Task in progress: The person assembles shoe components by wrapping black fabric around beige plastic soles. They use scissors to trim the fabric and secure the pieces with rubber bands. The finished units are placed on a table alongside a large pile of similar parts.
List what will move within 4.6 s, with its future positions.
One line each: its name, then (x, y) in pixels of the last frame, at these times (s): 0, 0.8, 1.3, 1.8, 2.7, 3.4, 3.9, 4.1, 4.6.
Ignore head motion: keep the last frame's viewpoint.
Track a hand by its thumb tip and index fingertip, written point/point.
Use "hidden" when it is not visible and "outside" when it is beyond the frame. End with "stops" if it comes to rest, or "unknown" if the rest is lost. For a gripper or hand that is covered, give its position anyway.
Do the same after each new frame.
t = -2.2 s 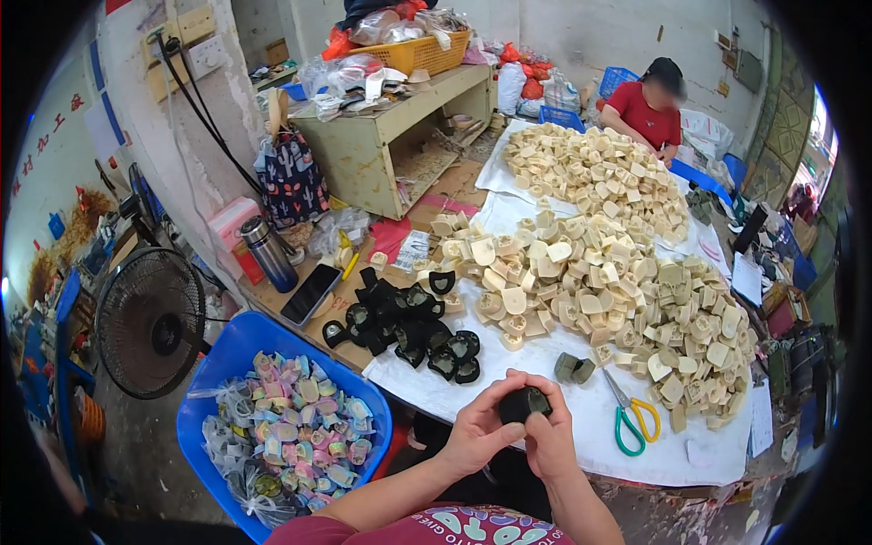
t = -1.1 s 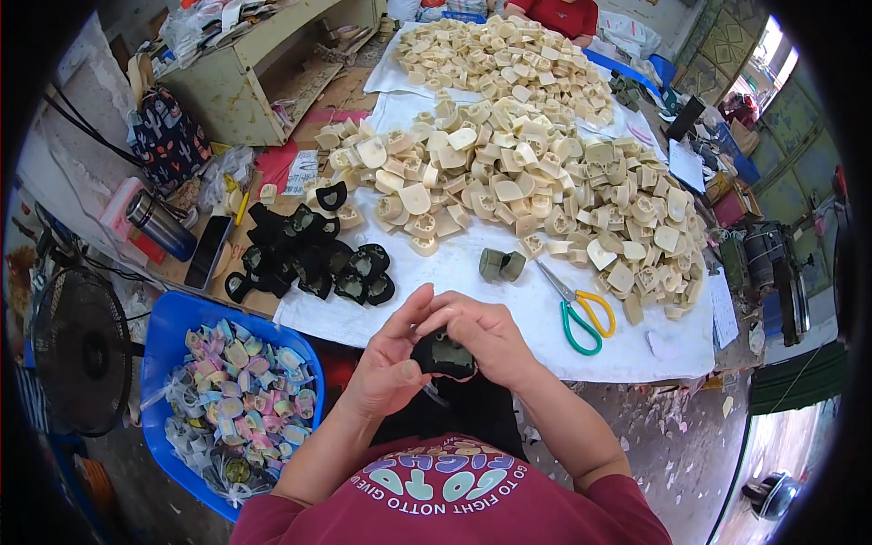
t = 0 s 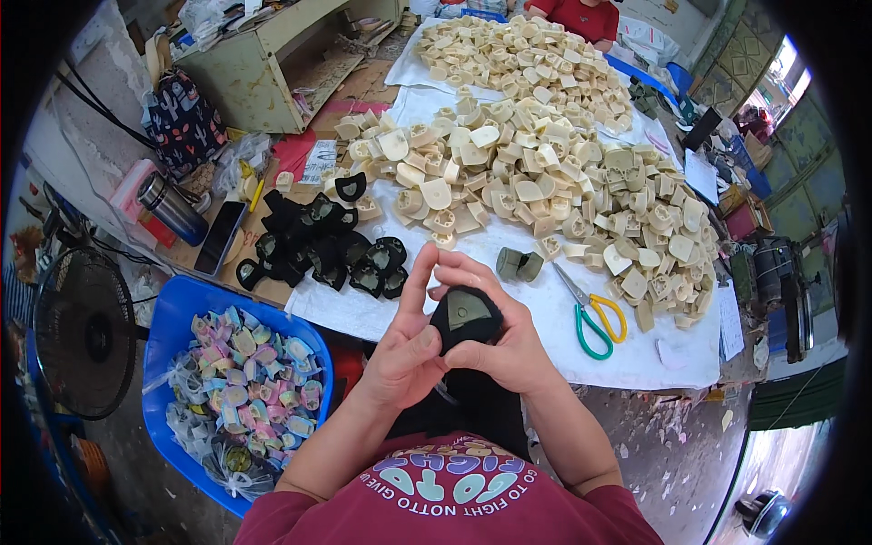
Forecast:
black fabric-wrapped heel block: (466, 317) (448, 315) (446, 313) (476, 289) (448, 324) (437, 329) (383, 224) stops
left hand: (435, 329)/(435, 252) (437, 326)/(428, 258) (429, 300)/(445, 282) (477, 354)/(451, 273) (460, 347)/(457, 291) (448, 335)/(435, 293) (368, 232)/(347, 190) (362, 259)/(329, 215) (393, 398)/(393, 385)
right hand: (445, 357)/(443, 275) (474, 304)/(445, 278) (446, 314)/(437, 286) (484, 294)/(470, 276) (448, 308)/(431, 322) (438, 320)/(439, 322) (441, 353)/(442, 342) (437, 393)/(447, 387) (431, 393)/(438, 390)

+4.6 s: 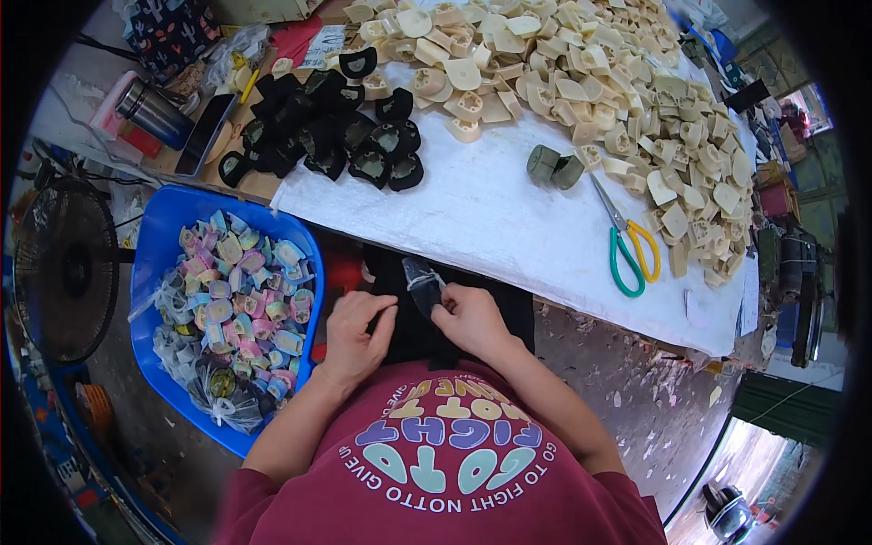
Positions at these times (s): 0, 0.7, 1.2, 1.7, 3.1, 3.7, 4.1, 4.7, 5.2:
olive green plastic heel block: (542, 165) (542, 165) (542, 165) (542, 165) (446, 210) (469, 206) (461, 218) (464, 220) (434, 211)
black fabric strip: (426, 293) (452, 296) (624, 298) (557, 250) (504, 256) (502, 252) (501, 264) (495, 264) (501, 236)
left hand: (393, 313)/(394, 296) (446, 301)/(448, 309) (437, 313)/(420, 293) (535, 238)/(547, 226) (424, 191)/(439, 155) (445, 214)/(451, 149) (460, 244)/(449, 150) (454, 265)/(458, 157) (461, 233)/(449, 158)
right hand: (437, 309)/(445, 306) (472, 305)/(469, 312) (622, 315)/(619, 312) (571, 237)/(567, 218) (506, 258)/(496, 211) (513, 254)/(536, 140) (514, 257)/(536, 143) (513, 261)/(529, 149) (508, 281)/(544, 218)

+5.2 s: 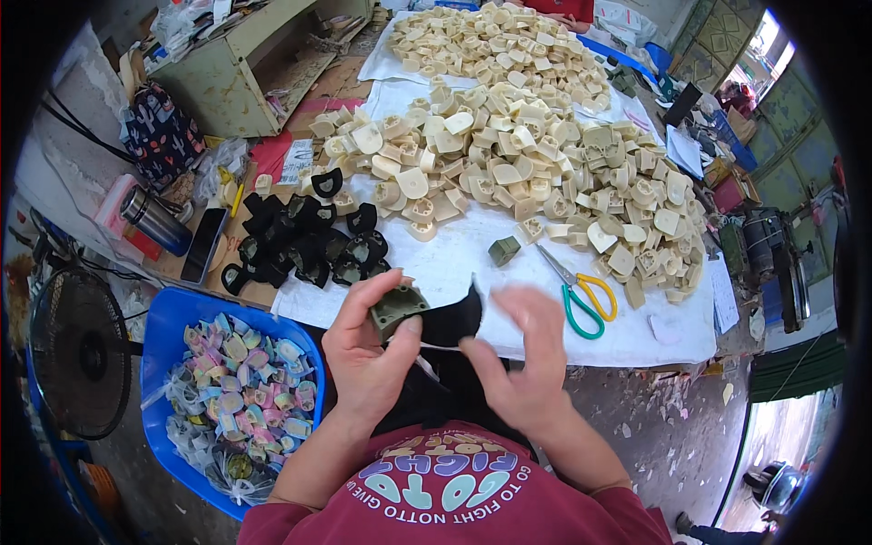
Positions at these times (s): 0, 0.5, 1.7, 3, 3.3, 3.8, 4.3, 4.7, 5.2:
olive green plastic heel block: (398, 311) (436, 319) (456, 313) (447, 346) (438, 332) (440, 348) (433, 337) (434, 335) (450, 331)
black fabric strip: (450, 322) (486, 313) (497, 303) (483, 327) (481, 331) (478, 332) (451, 330) (429, 320) (448, 327)
left hand: (421, 324)/(402, 271) (447, 342)/(408, 274) (459, 347)/(430, 278) (462, 376)/(461, 326) (452, 365)/(447, 319) (454, 375)/(453, 325) (448, 359)/(442, 306) (445, 357)/(440, 308) (445, 347)/(451, 330)
right hand: (462, 353)/(476, 304) (474, 325)/(464, 303) (486, 312)/(482, 297) (472, 322)/(468, 313) (478, 323)/(481, 314) (472, 319)/(469, 313) (444, 350)/(454, 332) (446, 362)/(463, 345) (585, 325)/(594, 294)

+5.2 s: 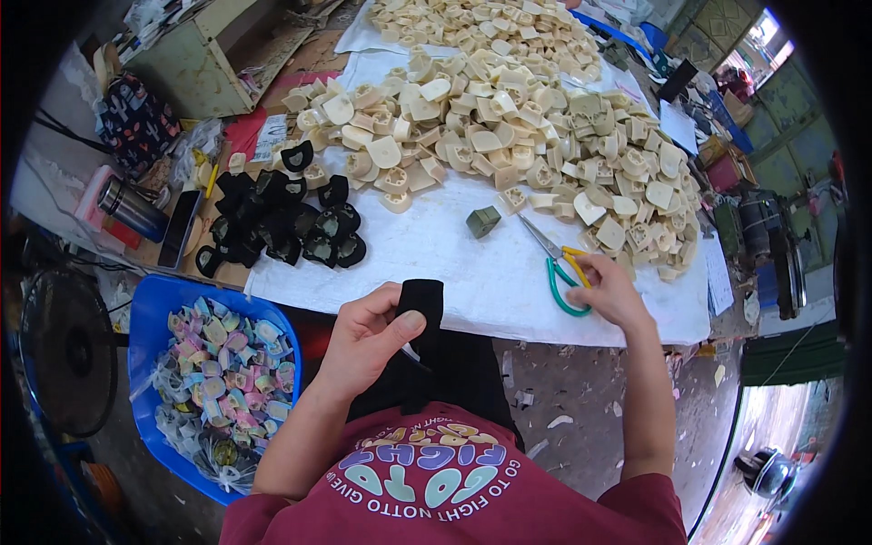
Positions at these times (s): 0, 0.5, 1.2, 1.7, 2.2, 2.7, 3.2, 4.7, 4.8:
olive green plastic heel block: (420, 308) (426, 310) (448, 328) (446, 336) (457, 339) (442, 321) (426, 314) (436, 322) (443, 311)
black fabric strip: (421, 302) (428, 305) (451, 325) (451, 334) (458, 329) (441, 305) (429, 314) (436, 322) (443, 311)
green and yellow scissors: (560, 262) (558, 316) (507, 374) (508, 378) (570, 295) (569, 278) stops
left hand: (417, 324)/(425, 306) (429, 308)/(441, 300) (446, 342)/(460, 341) (452, 352)/(463, 354) (464, 368)/(476, 324) (449, 347)/(448, 284) (431, 340)/(436, 290) (413, 320)/(431, 288) (417, 308)/(431, 273)
right hand: (573, 301)/(583, 269) (560, 358)/(558, 322) (508, 429)/(510, 368) (512, 425)/(517, 388) (565, 326)/(585, 313) (459, 360)/(464, 319) (433, 341)/(444, 327) (438, 325)/(436, 281) (430, 322)/(433, 274)

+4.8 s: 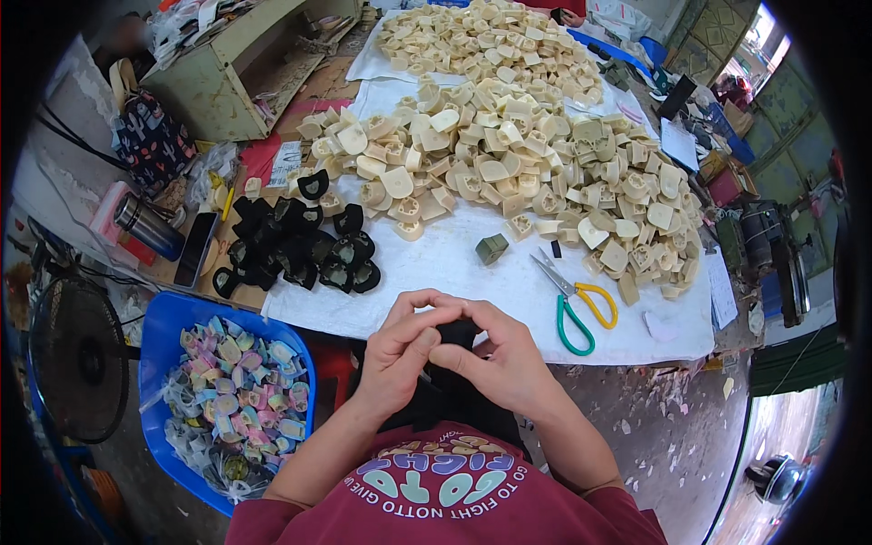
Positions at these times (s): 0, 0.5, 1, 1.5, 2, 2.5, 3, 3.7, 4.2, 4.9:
olive green plastic heel block: (455, 337) (447, 309) (445, 310) (447, 332) (433, 332) (437, 340) (428, 330) (445, 328) (445, 355) (418, 317)
black fabric strip: (455, 337) (439, 321) (442, 313) (447, 332) (433, 332) (427, 343) (428, 330) (441, 334) (446, 362) (415, 308)
left hand: (430, 334)/(443, 301) (449, 333)/(432, 276) (456, 335)/(429, 261) (469, 362)/(432, 276) (444, 355)/(410, 270) (409, 362)/(418, 281) (445, 339)/(436, 304) (404, 343)/(396, 266) (414, 350)/(411, 274) (406, 329)/(390, 250)
right hand: (443, 346)/(445, 302) (469, 290)/(434, 280) (449, 313)/(433, 289) (464, 292)/(436, 289) (451, 312)/(429, 287) (451, 326)/(420, 323) (440, 342)/(431, 310) (415, 370)/(412, 285) (405, 379)/(398, 322) (431, 314)/(408, 286)

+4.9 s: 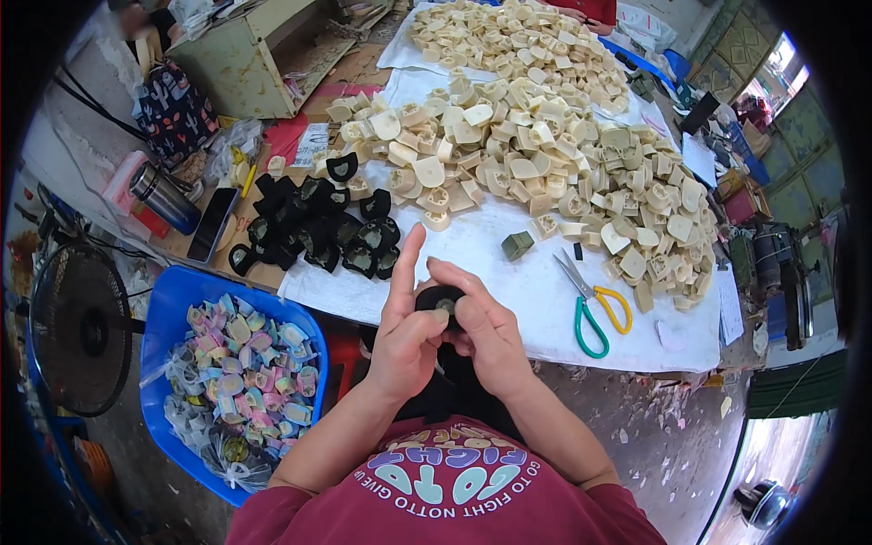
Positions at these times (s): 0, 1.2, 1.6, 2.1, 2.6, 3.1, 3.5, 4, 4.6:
olive green plastic heel block: (441, 308) (317, 179) stops
black fabric strip: (439, 298) (317, 179) stops
small black fabric scrap: (578, 251) (578, 249) (595, 288) hidden hidden hidden hidden hidden hidden
black fabric strip: hidden hidden hidden (427, 380) (433, 384) (432, 371) (449, 350) (453, 351) (454, 356)
left hand: (437, 317)/(422, 237) (367, 239)/(360, 198) (385, 363)/(381, 340) (389, 371)/(382, 358) (421, 383)/(422, 371) (433, 358)/(439, 343) (438, 354)/(448, 329) (445, 358)/(458, 339) (436, 360)/(454, 337)
right hand: (461, 304)/(438, 275) (578, 256)/(587, 261) (591, 305)/(596, 308) (454, 394)/(467, 390) (438, 375)/(440, 376) (458, 348)/(456, 347) (461, 339)/(454, 341) (465, 345)/(462, 353) (463, 343)/(459, 348)

